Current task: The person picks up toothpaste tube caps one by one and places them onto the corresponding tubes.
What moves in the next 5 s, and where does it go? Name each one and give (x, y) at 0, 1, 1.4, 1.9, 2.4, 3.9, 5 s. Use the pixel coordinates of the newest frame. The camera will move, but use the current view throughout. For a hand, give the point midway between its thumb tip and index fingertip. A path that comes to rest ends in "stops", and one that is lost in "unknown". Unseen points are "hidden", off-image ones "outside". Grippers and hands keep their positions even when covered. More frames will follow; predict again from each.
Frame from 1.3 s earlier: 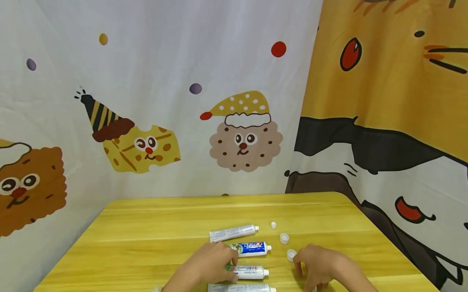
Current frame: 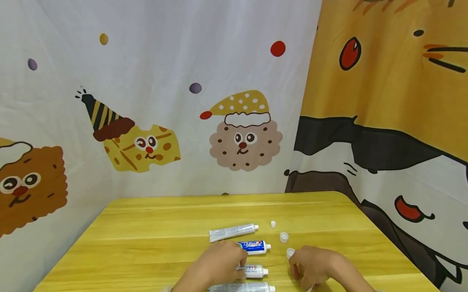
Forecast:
large silver-white toothpaste tube: (240, 287) (246, 283) (243, 264) (237, 246) (237, 246) (243, 250) (243, 250)
white toothpaste cap: hidden (302, 267) (286, 239) (266, 230) (266, 231) stops
left hand: (246, 278) (247, 291) (244, 269) (241, 252) (241, 250) (249, 255) (249, 254)
right hand: (303, 286) (298, 272) (285, 245) (268, 231) (266, 233) (268, 231) (268, 235)

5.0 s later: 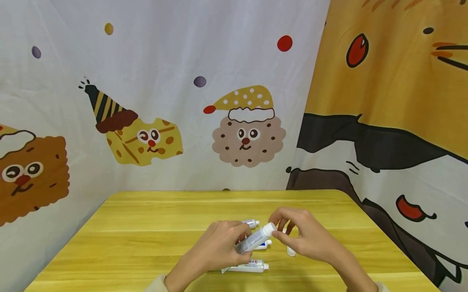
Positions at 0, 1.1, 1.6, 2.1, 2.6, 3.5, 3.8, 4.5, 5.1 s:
large silver-white toothpaste tube: (245, 245) (245, 246) (245, 247) (246, 249) (246, 251) (246, 254) (246, 255) (247, 251) (247, 251)
white toothpaste cap: (269, 230) (270, 229) (269, 231) (270, 232) (269, 236) (271, 239) (272, 241) (271, 236) (271, 235)
right hand: (271, 231) (272, 231) (271, 233) (271, 234) (270, 237) (271, 242) (274, 241) (274, 237) (272, 237)

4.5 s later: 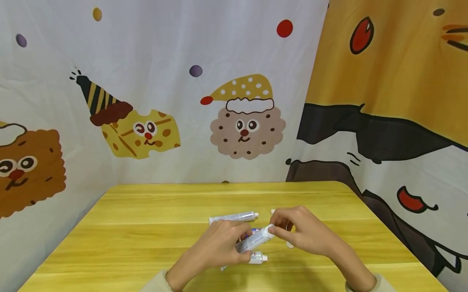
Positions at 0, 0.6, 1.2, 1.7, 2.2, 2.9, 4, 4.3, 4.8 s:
large silver-white toothpaste tube: (245, 244) (245, 244) (247, 252) (243, 286) (243, 286) (243, 286) (248, 261) (243, 252) (243, 244)
green and white toothpaste tube: (254, 259) (254, 259) (254, 259) (254, 259) (254, 259) (230, 258) (243, 259) (250, 260) (250, 260)
white toothpaste cap: (269, 231) (269, 231) (269, 239) (280, 289) (280, 289) (280, 289) (275, 251) (270, 240) (269, 233)
left hand: (250, 248) (250, 247) (251, 256) (272, 262) (238, 239) (233, 261) (251, 268) (247, 258) (248, 249)
right hand: (272, 232) (270, 232) (267, 244) (263, 264) (259, 262) (278, 239) (276, 250) (274, 248) (273, 237)

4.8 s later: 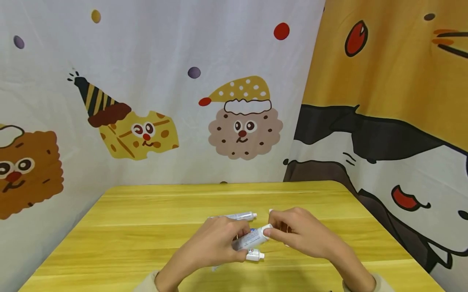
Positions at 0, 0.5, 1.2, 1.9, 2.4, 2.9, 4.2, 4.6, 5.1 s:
large silver-white toothpaste tube: (241, 243) (242, 239) (239, 266) (232, 277) stops
green and white toothpaste tube: (251, 255) (251, 255) (251, 255) (251, 255) (251, 255) (244, 256) (244, 235) (242, 225) (241, 222)
white toothpaste cap: (267, 231) (266, 229) (262, 264) (263, 274) stops
white toothpaste cap: (289, 239) (289, 239) (289, 239) (289, 239) (289, 239) (288, 240) (275, 212) (274, 199) (270, 201)
left hand: (247, 248) (249, 247) (238, 273) (245, 270) (242, 251) (240, 257) (243, 236) (242, 229) (242, 224)
right hand: (271, 235) (270, 233) (288, 213) (285, 214) (283, 234) (288, 244) (277, 215) (272, 204) (270, 203)

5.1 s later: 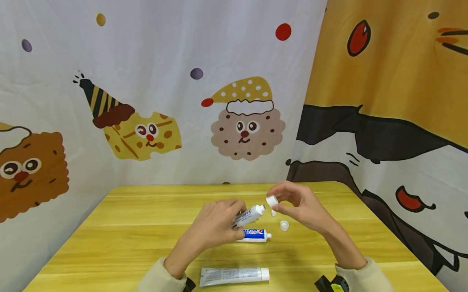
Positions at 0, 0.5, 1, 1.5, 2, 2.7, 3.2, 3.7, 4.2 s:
white toothpaste cap: (272, 201) (265, 208) (268, 213) stops
right hand: (272, 203) (267, 210) (271, 214) (267, 211) (271, 213) (271, 217) (270, 210) (270, 214) (267, 214)

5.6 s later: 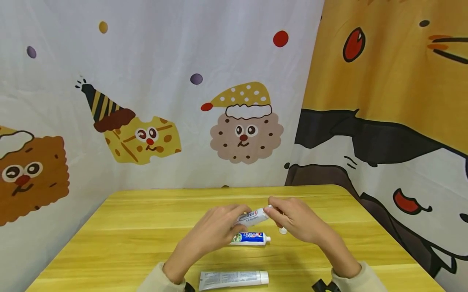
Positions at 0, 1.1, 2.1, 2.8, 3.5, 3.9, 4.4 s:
green and white toothpaste tube: (243, 220) (242, 256) (235, 255) stops
blue Crest toothpaste tube: (244, 238) (244, 238) (244, 238) (246, 236) (249, 217) (245, 213) (245, 212)
white toothpaste cap: (265, 213) (264, 253) stops
white toothpaste cap: (283, 230) (283, 230) (283, 230) (283, 222) (275, 193) (271, 201) (270, 204)
left hand: (251, 224) (245, 262) (244, 241) (243, 240) (250, 224) (247, 221) (245, 220)
right hand: (271, 216) (279, 211) (280, 220) (280, 224) (271, 197) (271, 203) (271, 207)

